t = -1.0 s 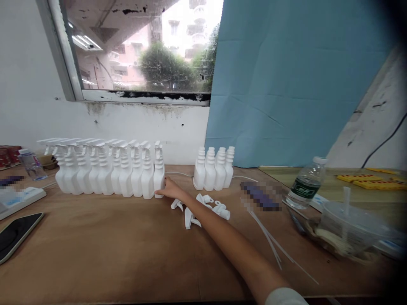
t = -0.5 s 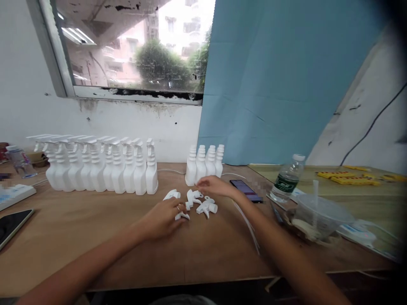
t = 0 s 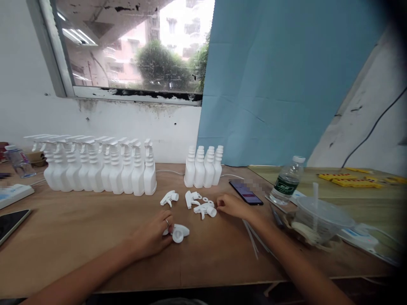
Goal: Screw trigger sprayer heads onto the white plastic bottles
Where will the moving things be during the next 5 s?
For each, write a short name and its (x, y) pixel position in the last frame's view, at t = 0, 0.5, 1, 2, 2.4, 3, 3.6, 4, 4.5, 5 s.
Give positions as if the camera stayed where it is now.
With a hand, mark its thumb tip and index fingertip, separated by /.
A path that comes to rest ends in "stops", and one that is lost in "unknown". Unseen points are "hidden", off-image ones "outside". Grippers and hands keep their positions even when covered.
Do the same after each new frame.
white trigger sprayer head: (179, 228) (179, 241) (176, 243) (176, 244) (178, 244) (178, 246) stops
thin translucent dip tube: (251, 235) (251, 235) (251, 235) (251, 235) (251, 235) (243, 222) (196, 193) (181, 206) (180, 206) (176, 202)
small white ring gasket: hidden (220, 210) (177, 234) hidden hidden hidden hidden hidden hidden hidden
right hand: (219, 208)/(218, 210) (223, 211)/(220, 211) (185, 238)/(174, 237) (179, 252)/(174, 244) (192, 243)/(182, 232) (246, 222)/(251, 232) (198, 209)/(195, 203) (186, 193)/(179, 206) (183, 200)/(185, 222) (178, 206)/(180, 227)

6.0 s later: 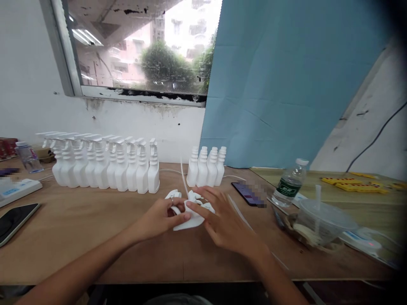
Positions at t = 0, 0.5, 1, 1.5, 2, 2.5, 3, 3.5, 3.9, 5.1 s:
white trigger sprayer head: (189, 217) (300, 180) (329, 181) (322, 178) (256, 174) (197, 167) (192, 163) stops
white plastic bottle: (193, 169) (193, 169) (191, 168) (192, 165) (205, 195) (191, 211) (189, 210) (194, 210) stops
thin translucent dip tube: (184, 177) (248, 166) (256, 166) (255, 168) hidden hidden hidden hidden hidden hidden
left hand: (192, 215)/(190, 217) (199, 166)/(189, 157) (194, 172)/(191, 162) (184, 177)/(189, 162) (190, 208)/(204, 188) (189, 217)/(192, 197) (185, 159)/(187, 149) (191, 162)/(192, 160) (191, 161)/(192, 160) (191, 164)/(192, 163)
right hand: (211, 213)/(188, 203) (275, 180)/(281, 173) (300, 180)/(302, 173) (295, 180)/(295, 172) (245, 182)/(245, 171) (196, 176)/(194, 172) (190, 172)/(188, 163) (197, 174)/(190, 171) (193, 176)/(187, 172) (198, 173)/(188, 174)

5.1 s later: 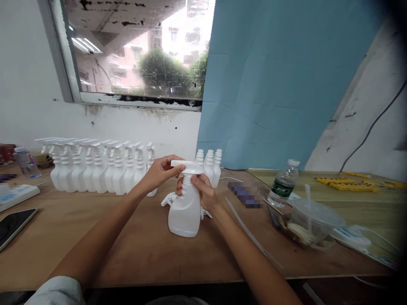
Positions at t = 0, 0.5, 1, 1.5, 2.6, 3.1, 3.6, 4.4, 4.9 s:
white trigger sprayer head: (188, 168) (187, 169) (189, 167) (183, 143) (162, 150) stops
white trigger sprayer head: (168, 200) (168, 200) (168, 200) (168, 200) (170, 201) (177, 220) (176, 232) stops
white plastic bottle: (185, 212) (186, 213) (185, 213) (168, 172) (161, 179) stops
small white ring gasket: (204, 200) (204, 200) (204, 200) (204, 200) (204, 200) (204, 200) (183, 221) (178, 227) (177, 227)
left hand: (186, 167)/(187, 165) (170, 187)/(171, 182) (175, 216)/(176, 203) (159, 192)/(157, 187) (165, 214)/(170, 208) (174, 222)/(175, 218) (170, 230)/(174, 233) (174, 245)/(182, 234) (176, 243)/(184, 235)
right hand: (192, 175)/(184, 177) (182, 185)/(179, 181) (182, 181)/(185, 175) (173, 156)/(178, 147) (180, 168)/(179, 165) (204, 202)/(206, 204) (188, 219)/(186, 223) (185, 238)/(180, 235) (184, 237)/(178, 234)

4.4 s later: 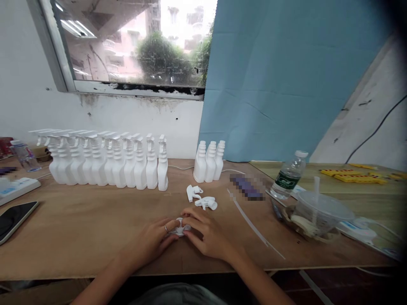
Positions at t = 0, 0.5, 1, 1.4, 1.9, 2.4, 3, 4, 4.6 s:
white trigger sprayer head: (179, 229) (179, 228) (180, 228) (181, 229) (180, 230) (179, 230) (178, 229) (202, 215) (339, 173)
thin translucent dip tube: (247, 219) (247, 219) (247, 219) (242, 212) (241, 213) (189, 191) (180, 183) (191, 174) (258, 153)
left hand: (176, 237)/(183, 227) (178, 235)/(186, 227) (176, 237)/(183, 229) (176, 236)/(182, 234) (175, 236)/(180, 230) (176, 236)/(181, 224) (176, 236)/(180, 224) (204, 217)/(197, 211) (207, 151)/(202, 146)
right hand: (187, 231)/(181, 228) (186, 229)/(180, 226) (192, 226)/(184, 216) (241, 215)/(243, 217) (244, 204)/(245, 210) (189, 186)/(186, 187) (183, 189)/(188, 208) (218, 210)/(202, 201) (312, 172)/(343, 175)

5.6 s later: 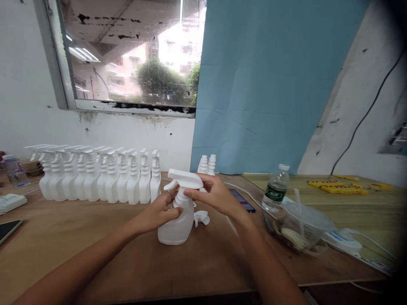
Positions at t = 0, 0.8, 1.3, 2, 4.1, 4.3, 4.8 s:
white trigger sprayer head: (185, 180) (171, 171) (169, 174) (169, 174) (170, 158) (170, 157) (165, 158)
white plastic bottle: (176, 221) (171, 217) (169, 219) (169, 219) (167, 187) (165, 185) (164, 186)
left hand: (183, 208)/(190, 194) (170, 171)/(173, 167) (169, 172)/(171, 167) (168, 172)/(169, 168) unknown
right hand: (185, 191)/(182, 186) (177, 181)/(174, 176) (170, 183)/(173, 172) (170, 184)/(170, 178) (168, 159)/(173, 152) (170, 157)/(174, 152) (163, 165)/(168, 157)

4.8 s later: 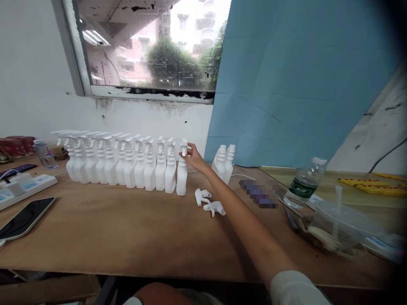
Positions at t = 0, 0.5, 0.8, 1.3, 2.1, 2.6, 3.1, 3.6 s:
white trigger sprayer head: (202, 196) (202, 196) (208, 195) (200, 220) (186, 237) (187, 236) stops
small white ring gasket: hidden hidden hidden (207, 199) (198, 216) (192, 228) (190, 227) hidden
right hand: (180, 154)/(185, 146) (207, 185)/(205, 184) (210, 196)/(206, 197) (209, 199)/(206, 201) (200, 240)/(191, 235) (194, 239)/(191, 235) (193, 239)/(190, 234) (195, 240)/(186, 229)

